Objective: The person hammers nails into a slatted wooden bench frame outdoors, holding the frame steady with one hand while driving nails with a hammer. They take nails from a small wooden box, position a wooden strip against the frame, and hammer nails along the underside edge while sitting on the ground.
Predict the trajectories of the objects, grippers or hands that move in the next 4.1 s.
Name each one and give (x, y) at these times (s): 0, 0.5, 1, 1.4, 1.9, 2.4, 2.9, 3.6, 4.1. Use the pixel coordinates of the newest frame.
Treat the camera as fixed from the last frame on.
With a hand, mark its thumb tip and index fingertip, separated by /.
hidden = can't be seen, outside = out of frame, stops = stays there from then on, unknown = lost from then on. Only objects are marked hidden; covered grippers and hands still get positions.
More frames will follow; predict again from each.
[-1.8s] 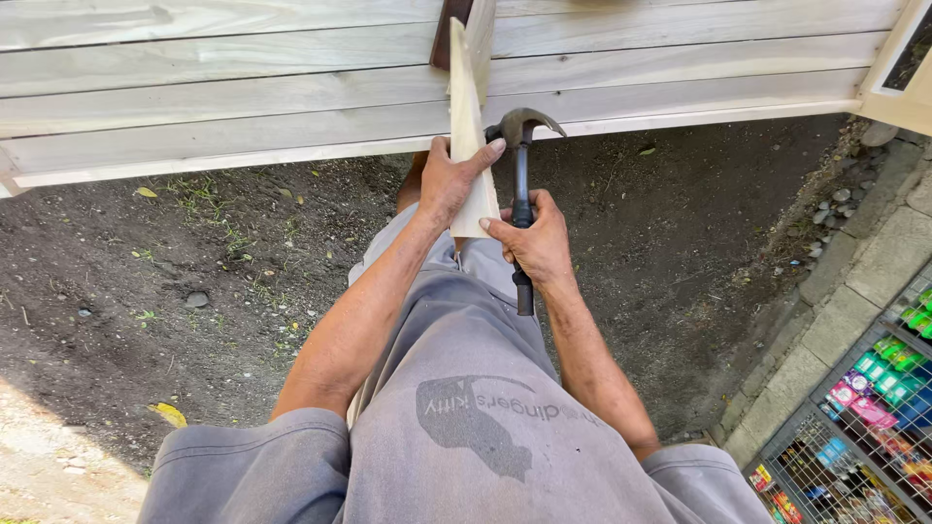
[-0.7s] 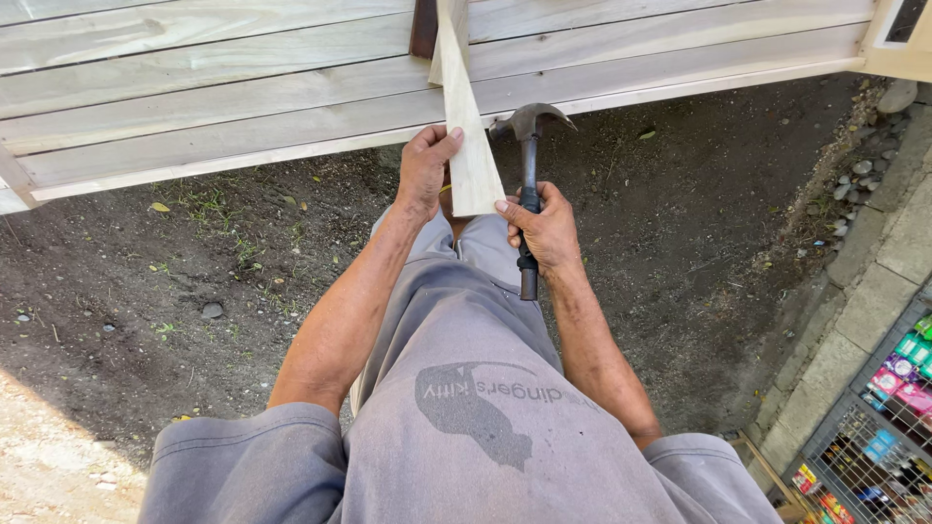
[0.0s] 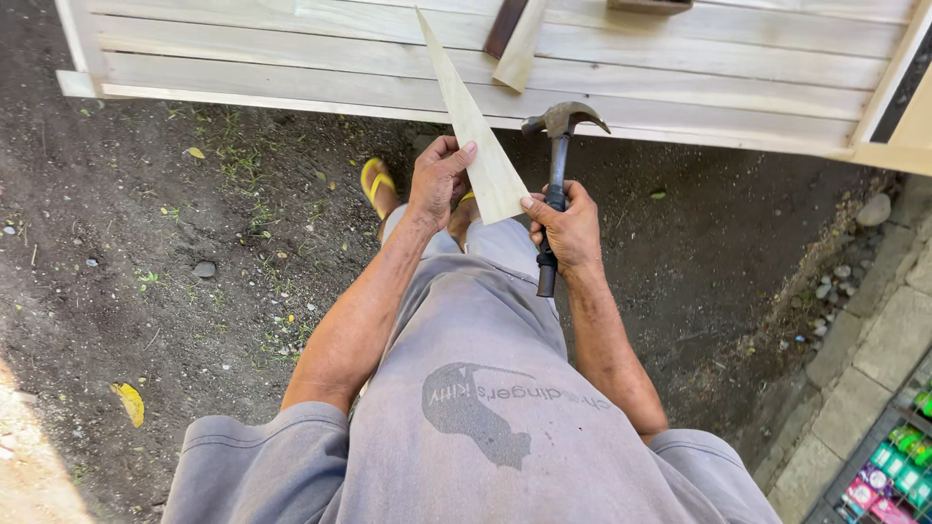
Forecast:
claw hammer with black grip: (556, 185) (412, 189) (81, 161) outside outside outside outside outside hidden
pale tapered wooden wedge: (475, 138) (354, 123) (66, 119) outside outside outside outside outside outside
left hand: (470, 145)/(469, 148) (339, 153)/(345, 132) (25, 181)/(18, 134) outside outside outside outside outside outside
right hand: (526, 199)/(545, 191) (379, 216)/(406, 200) (57, 195)/(99, 174) outside outside outside outside unknown

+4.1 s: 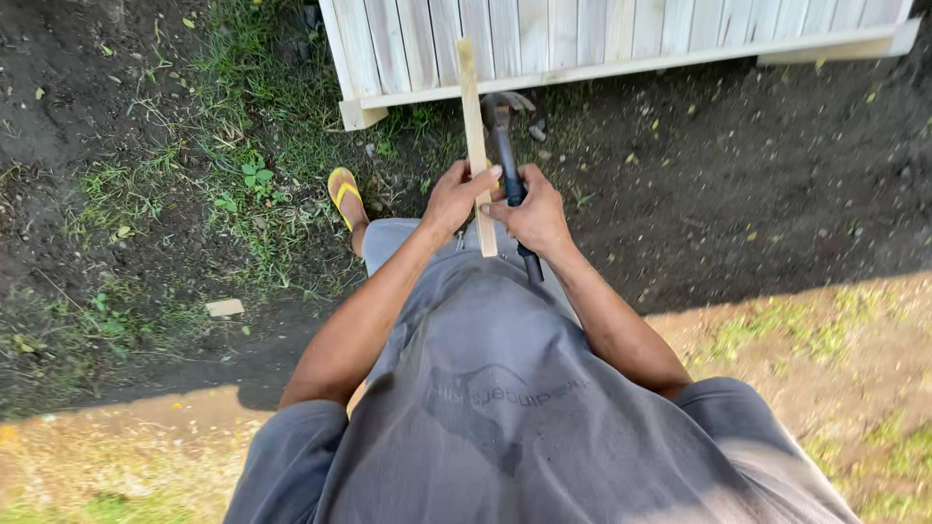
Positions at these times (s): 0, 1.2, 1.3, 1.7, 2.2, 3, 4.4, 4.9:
claw hammer with black grip: (511, 175) (444, 159) (443, 157) (443, 160) (439, 149) (451, 148) stops
pale tapered wooden wedge: (478, 151) (410, 103) (407, 100) (407, 100) (391, 103) (383, 103) (385, 97) (389, 98)
left hand: (489, 174)/(490, 173) (387, 114)/(381, 102) (392, 111)/(387, 93) (398, 107)/(420, 86) (415, 157)/(441, 124) (435, 112)/(441, 108) (448, 91)/(448, 90) (447, 91)/(448, 89)
right hand: (485, 209)/(510, 188) (425, 166)/(436, 167) (424, 164)/(436, 164) (425, 164)/(437, 164) (420, 152)/(422, 155) (438, 146)/(441, 156) (448, 158)/(445, 161) (445, 158)/(440, 161)

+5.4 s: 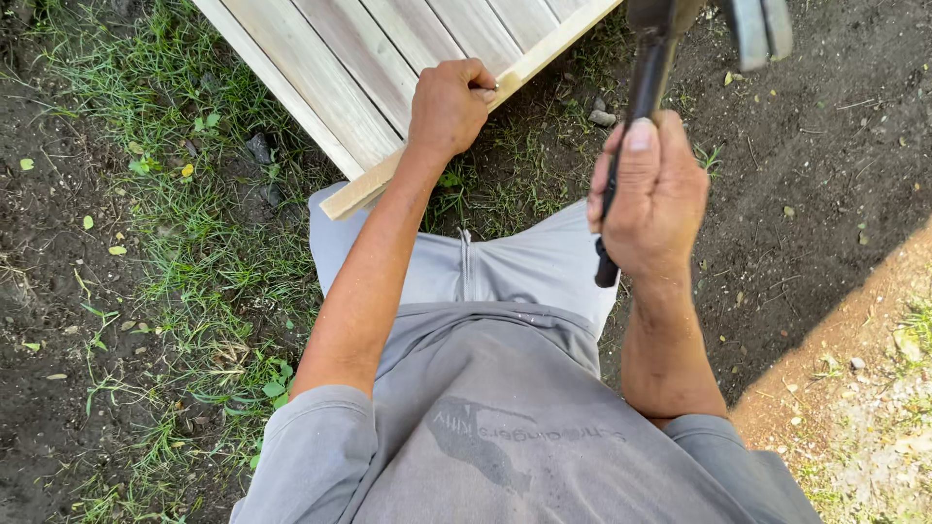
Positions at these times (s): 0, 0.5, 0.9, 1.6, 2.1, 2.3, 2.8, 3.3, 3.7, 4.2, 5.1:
claw hammer with black grip: (641, 109) (654, 113) (639, 112) (569, 161) (564, 194) (556, 194) (528, 167) (528, 174) (470, 173) (470, 164) (510, 157)
pale tapered wooden wedge: (405, 157) (404, 161) (404, 160) (402, 153) (475, 122) (493, 121) (548, 128) (525, 151) (438, 153) (446, 141) (430, 147)
small metal nail: (486, 89) (486, 88) (484, 90) (487, 91) (525, 96) (563, 98) hidden hidden hidden hidden hidden
left hand: (492, 91)/(489, 84) (491, 91)/(489, 87) (490, 94)/(489, 88) (482, 108)/(472, 78) (468, 135)/(465, 108) (513, 139)/(499, 96) (573, 144)/(544, 118) (485, 193)/(477, 205) (437, 170)/(446, 166) (414, 168)/(423, 171) (428, 155)/(414, 151)
right hand: (637, 129)/(609, 155) (650, 130)/(618, 152) (637, 138)/(613, 161) (564, 165)/(555, 192) (538, 188)/(543, 205) (521, 200)/(537, 195) (514, 161)/(525, 141) (510, 160)/(512, 165) (458, 142)/(456, 147) (452, 144)/(460, 150) (501, 151)/(496, 151)

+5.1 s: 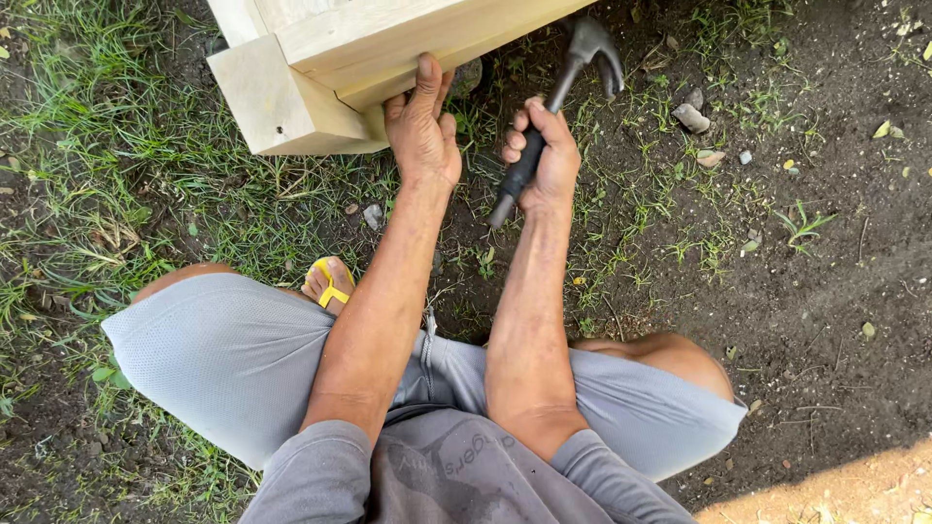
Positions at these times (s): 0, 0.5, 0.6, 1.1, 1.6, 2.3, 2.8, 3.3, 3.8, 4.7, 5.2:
claw hammer with black grip: (546, 116) (533, 123) (540, 112) (535, 113) (521, 116) (520, 117) (519, 115) (528, 113) (522, 111) stops
pale tapered wooden wedge: (444, 61) (447, 55) (465, 43) (463, 42) (465, 32) (468, 32) (467, 30) (464, 32) stops
left hand: (429, 67)/(417, 58) (422, 62)/(409, 51) (423, 59)/(411, 44) (444, 55)/(409, 37) (447, 49)/(417, 27) (460, 39)/(442, 20) (471, 34)/(440, 17) (469, 37)/(439, 19) (466, 36)/(438, 20) (462, 39)/(448, 20) (460, 42)/(447, 24)
right hand: (536, 102)/(531, 101) (528, 115)/(516, 113) (526, 121)/(519, 109) (514, 112)/(515, 116) (503, 113)/(501, 111) (501, 113)/(501, 113) (503, 107)/(500, 108) (508, 110)/(510, 110) (503, 110)/(505, 111) stops

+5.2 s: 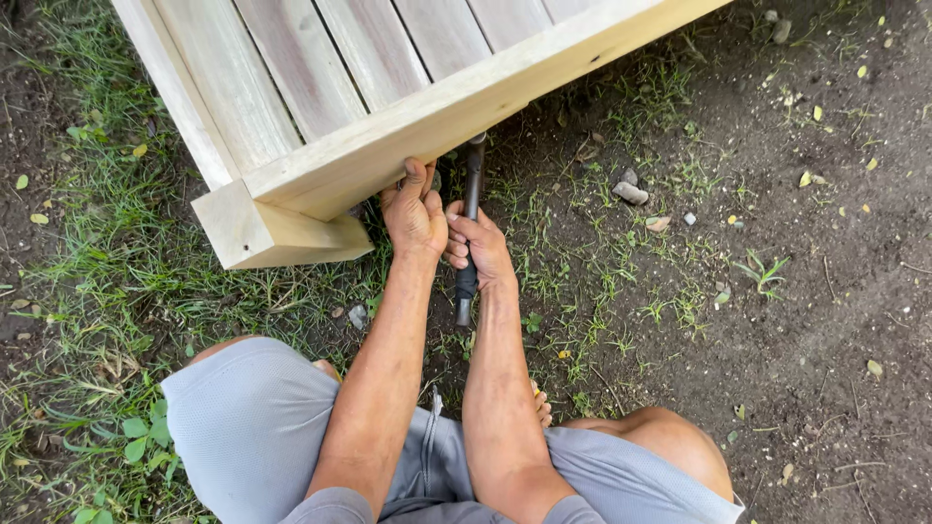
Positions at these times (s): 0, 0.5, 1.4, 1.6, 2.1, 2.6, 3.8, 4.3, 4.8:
left hand: (412, 167)/(403, 155) (438, 154)/(416, 143) (442, 146)/(428, 131) (442, 147)/(431, 132) (440, 150)/(428, 135) (444, 151)/(429, 137) (439, 154)/(421, 139) stops

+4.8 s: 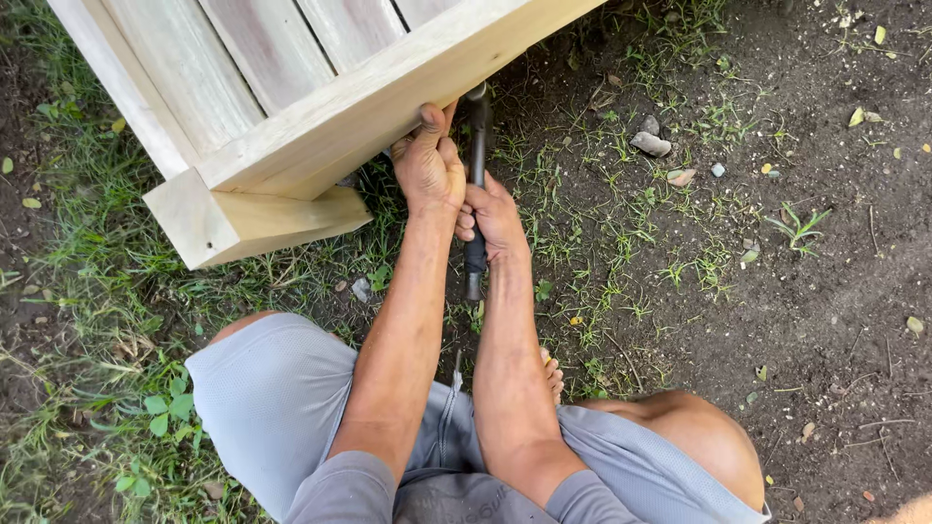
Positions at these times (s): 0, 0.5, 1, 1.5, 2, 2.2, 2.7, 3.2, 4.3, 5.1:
right hand: (463, 192)/(466, 187) (470, 190)/(471, 183) (464, 182)/(463, 178) (466, 182)/(472, 185) (462, 186)/(464, 183) (460, 184)/(460, 179) (469, 186)/(467, 176) (465, 190)/(466, 181) (468, 179)/(467, 170) (468, 174)/(470, 168)

